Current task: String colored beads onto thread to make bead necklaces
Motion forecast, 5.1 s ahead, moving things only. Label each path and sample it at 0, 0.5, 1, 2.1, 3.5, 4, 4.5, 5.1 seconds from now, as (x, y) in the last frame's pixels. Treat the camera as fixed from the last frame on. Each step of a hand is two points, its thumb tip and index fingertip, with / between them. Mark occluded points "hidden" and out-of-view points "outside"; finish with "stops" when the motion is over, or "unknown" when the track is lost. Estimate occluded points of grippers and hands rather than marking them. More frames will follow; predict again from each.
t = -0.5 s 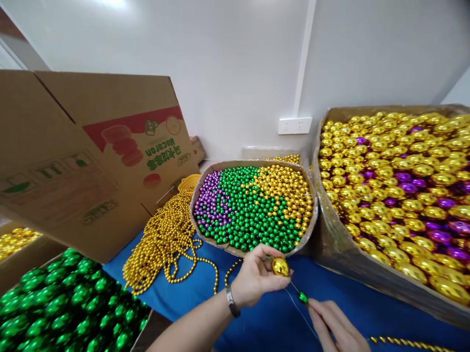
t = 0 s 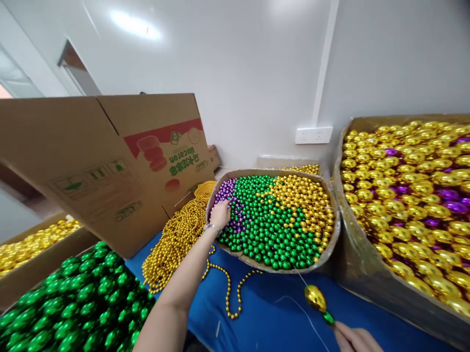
long needle with thread: (302, 291) (291, 279) (294, 282) (341, 283) hidden (312, 348) outside (299, 346)
small green bead: (320, 319) (318, 317) (322, 322) hidden outside stops
medium gold bead: (301, 289) (305, 297) (308, 301) (343, 343) outside stops
small purple bead: hidden (265, 238) (284, 266) (353, 347) outside stops
large green bead: hidden hidden hidden hidden hidden hidden (178, 291) (258, 309)
left hand: (230, 208)/(233, 204) (263, 233)/(267, 233) (288, 266)/(287, 260) outside/(360, 300) unknown

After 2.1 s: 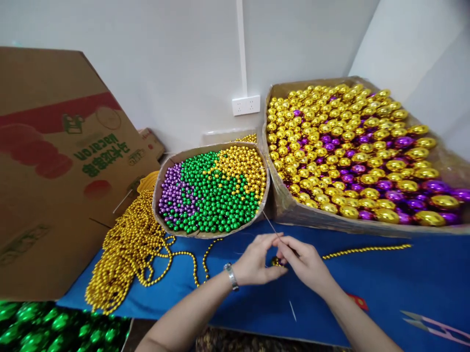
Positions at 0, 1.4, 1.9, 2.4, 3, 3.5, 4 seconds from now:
long needle with thread: (270, 224) hidden (255, 279) (231, 299) (249, 281) (248, 285) (250, 294)
medium gold bead: (276, 262) (320, 264) stops
small purple bead: (283, 261) (330, 272) stops
large green bead: hidden hidden hidden (123, 305) (213, 274) (208, 276) (227, 287)
right hand: (279, 244)/(272, 244) (319, 294)/(302, 277) (278, 312)/(265, 304) (258, 329)/(245, 318) (278, 315)/(265, 301) (281, 315)/(266, 301) (274, 310)/(262, 300)

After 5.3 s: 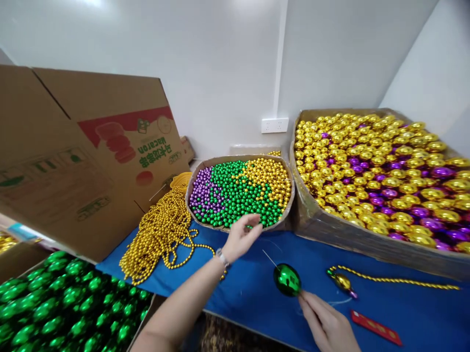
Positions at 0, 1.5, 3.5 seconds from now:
long needle with thread: (272, 261) (283, 244) outside
large green bead: (287, 280) (296, 264) (328, 257)
small gold bead: (249, 227) (271, 224) (326, 246)
left hand: (263, 229)/(263, 217) (271, 222)/(273, 221) (306, 255)/(317, 251)
right hand: (303, 304)/(293, 294) (316, 291)/(305, 279) outside

